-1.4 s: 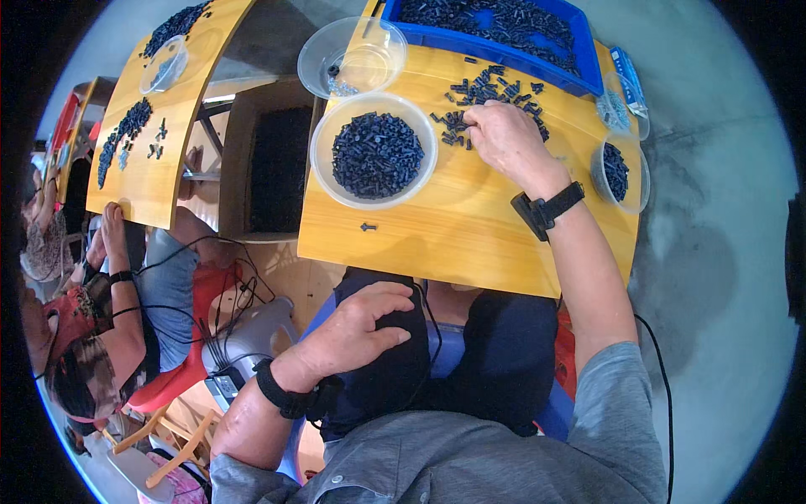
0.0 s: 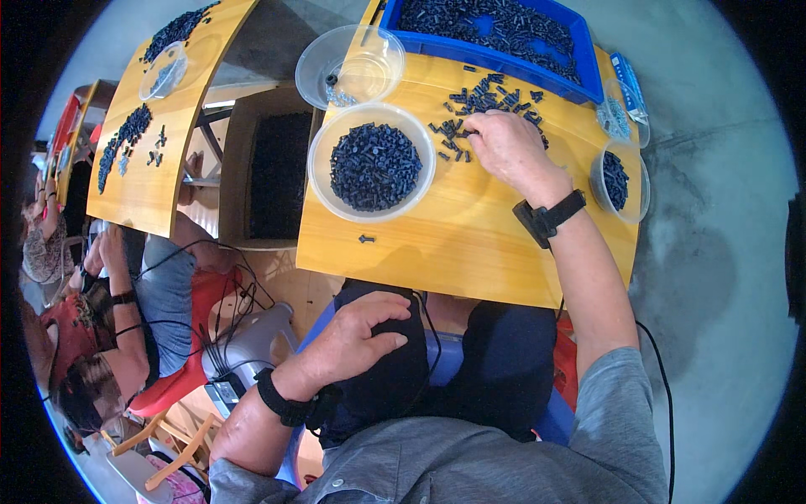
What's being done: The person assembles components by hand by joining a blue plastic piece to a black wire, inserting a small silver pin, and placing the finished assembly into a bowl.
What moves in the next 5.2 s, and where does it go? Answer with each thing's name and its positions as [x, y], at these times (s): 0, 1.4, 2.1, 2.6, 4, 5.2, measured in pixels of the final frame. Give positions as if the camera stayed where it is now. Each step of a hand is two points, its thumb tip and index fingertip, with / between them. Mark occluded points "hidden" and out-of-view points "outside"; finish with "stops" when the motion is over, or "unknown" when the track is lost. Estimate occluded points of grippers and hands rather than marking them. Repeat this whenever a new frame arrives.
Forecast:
dark blue plastic housing: hidden hidden [462, 115] [454, 272] [404, 320] [404, 314]
left hand: [401, 342]/[407, 316] [400, 339]/[405, 317] [398, 335]/[406, 313] [402, 307]/[397, 262] [402, 329]/[404, 322] [398, 322]/[402, 316]
right hand: [476, 135]/[477, 136] [456, 129]/[450, 119] [467, 119]/[471, 117] [469, 260]/[451, 271] [536, 187]/[534, 184] [541, 164]/[536, 160]

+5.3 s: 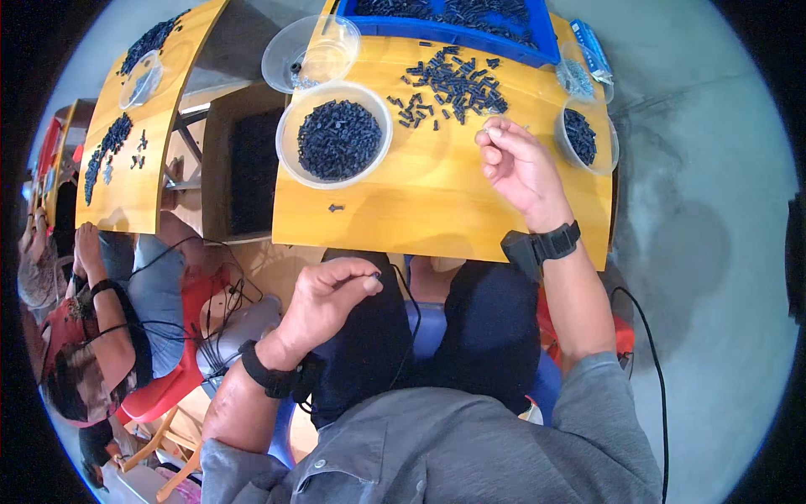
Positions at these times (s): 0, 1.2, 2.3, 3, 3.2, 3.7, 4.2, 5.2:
small silver pin: [485, 130] hidden [381, 271] hidden hidden hidden hidden hidden
thin dark plastic insert: hidden hidden hidden hidden hidden hidden [431, 166] [388, 277]
left hand: [370, 281]/[376, 278] [380, 286]/[388, 278] [376, 282]/[385, 274] [379, 290]/[387, 293] [378, 292]/[385, 292] [384, 299]/[390, 293] [382, 288]/[388, 281] [381, 288]/[391, 285]
right hand: [497, 129]/[492, 126] [397, 274]/[389, 276] [394, 278]/[391, 274] [397, 289]/[391, 287] [393, 284]/[391, 283] [437, 131]/[449, 132] [436, 170]/[435, 168] [398, 272]/[391, 271]

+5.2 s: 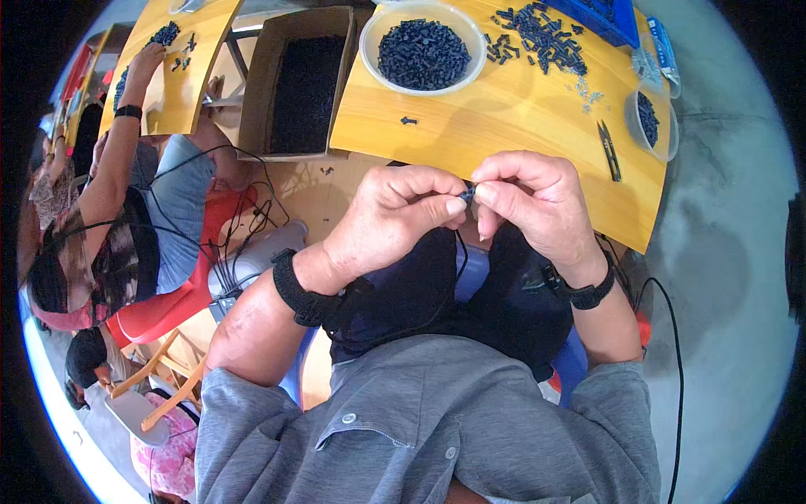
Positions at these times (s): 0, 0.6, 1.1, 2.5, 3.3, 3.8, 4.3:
dark blue plastic housing: [463, 197] [463, 199] [473, 211] [475, 207] [461, 202] [465, 208] hidden
left hand: [459, 204]/[468, 204] [460, 208]/[470, 206] [471, 216]/[482, 214] [471, 216]/[487, 208] [458, 211]/[466, 212] [460, 217]/[469, 220] [445, 215]/[461, 209]
right hand: [484, 188]/[475, 187] [480, 197]/[473, 195] [486, 211]/[479, 206] [482, 182]/[450, 235] [476, 166]/[453, 223] [473, 170]/[471, 243] [445, 175]/[453, 227]

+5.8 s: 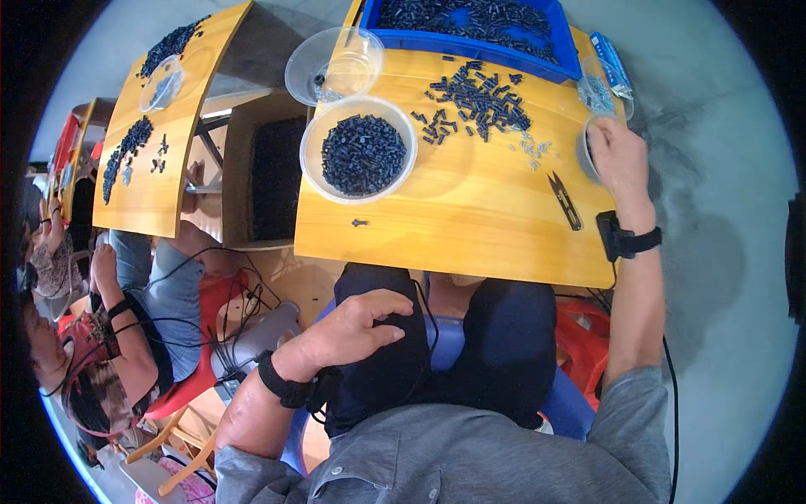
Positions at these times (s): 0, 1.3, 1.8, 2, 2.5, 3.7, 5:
dark blue plastic housing: hidden [438, 197] [404, 277] [388, 283] [411, 309] [409, 297] [407, 297]
small silver pin: hidden hidden hidden hidden hidden [425, 289] [406, 300]
left hand: [399, 335]/[409, 310] [389, 286]/[393, 262] [394, 297]/[401, 276] [388, 294]/[398, 281] [407, 316]/[416, 316] [404, 307]/[412, 294] [402, 306]/[414, 303]
right hand: [591, 130]/[594, 131] [442, 210]/[440, 202] [411, 290]/[407, 280] [395, 295]/[395, 293] [512, 183]/[511, 182] [438, 283]/[435, 290] [416, 301]/[414, 302]

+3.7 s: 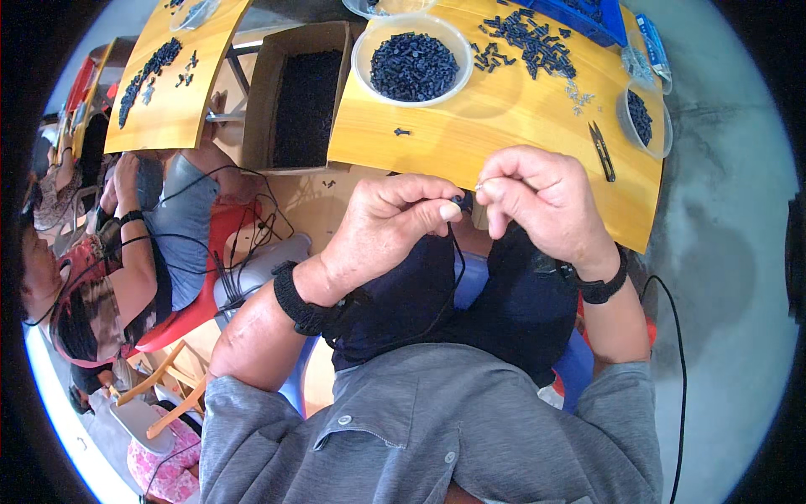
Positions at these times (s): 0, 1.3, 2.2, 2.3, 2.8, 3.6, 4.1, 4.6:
dark blue plastic housing: [457, 200] [458, 195] [458, 208] [458, 209] [464, 225] [453, 223] [452, 190] [452, 190]
small silver pin: [479, 188] [461, 193] hidden hidden hidden hidden hidden hidden
left hand: [451, 209]/[460, 198] [452, 203]/[464, 204] [456, 219]/[466, 223] [453, 216]/[461, 220] [459, 229]/[467, 233] [448, 233]/[451, 230] [445, 198]/[453, 192] [446, 197]/[456, 193]
right hand: [494, 182]/[489, 191] [470, 196]/[470, 196] [472, 221]/[471, 214] [470, 220]/[470, 213] [510, 85]/[506, 78] [496, 79]/[502, 75] [508, 88]/[511, 85] [481, 175]/[480, 172]

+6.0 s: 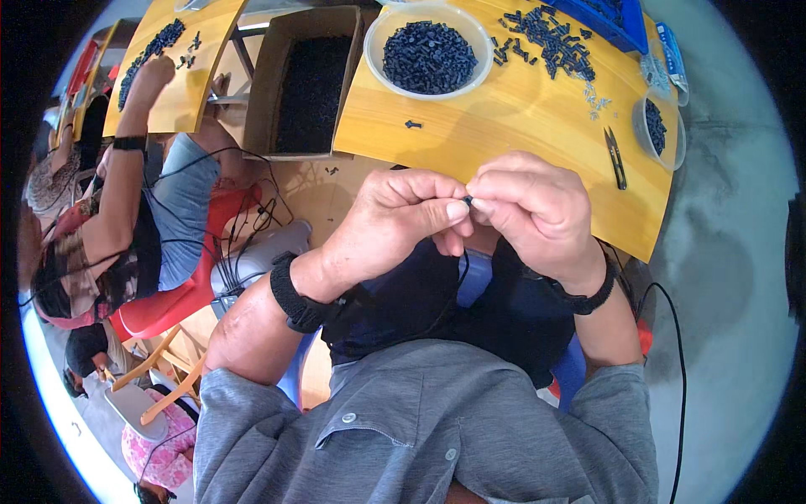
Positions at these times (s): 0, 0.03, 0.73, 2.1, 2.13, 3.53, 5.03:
dark blue plastic housing: [467, 200] [467, 201] [477, 212] hidden hidden [650, 99] hidden
left hand: [459, 207]/[472, 211] [460, 207]/[473, 212] [471, 219]/[484, 215] [464, 224]/[482, 223] [462, 224]/[481, 221] [439, 258]/[451, 228] [441, 250]/[450, 225]
right hand: [486, 197]/[477, 190] [487, 199]/[477, 192] [487, 221]/[477, 202] [456, 186]/[478, 250] [452, 188]/[479, 249] [650, 104]/[652, 114] [543, 55]/[542, 49]

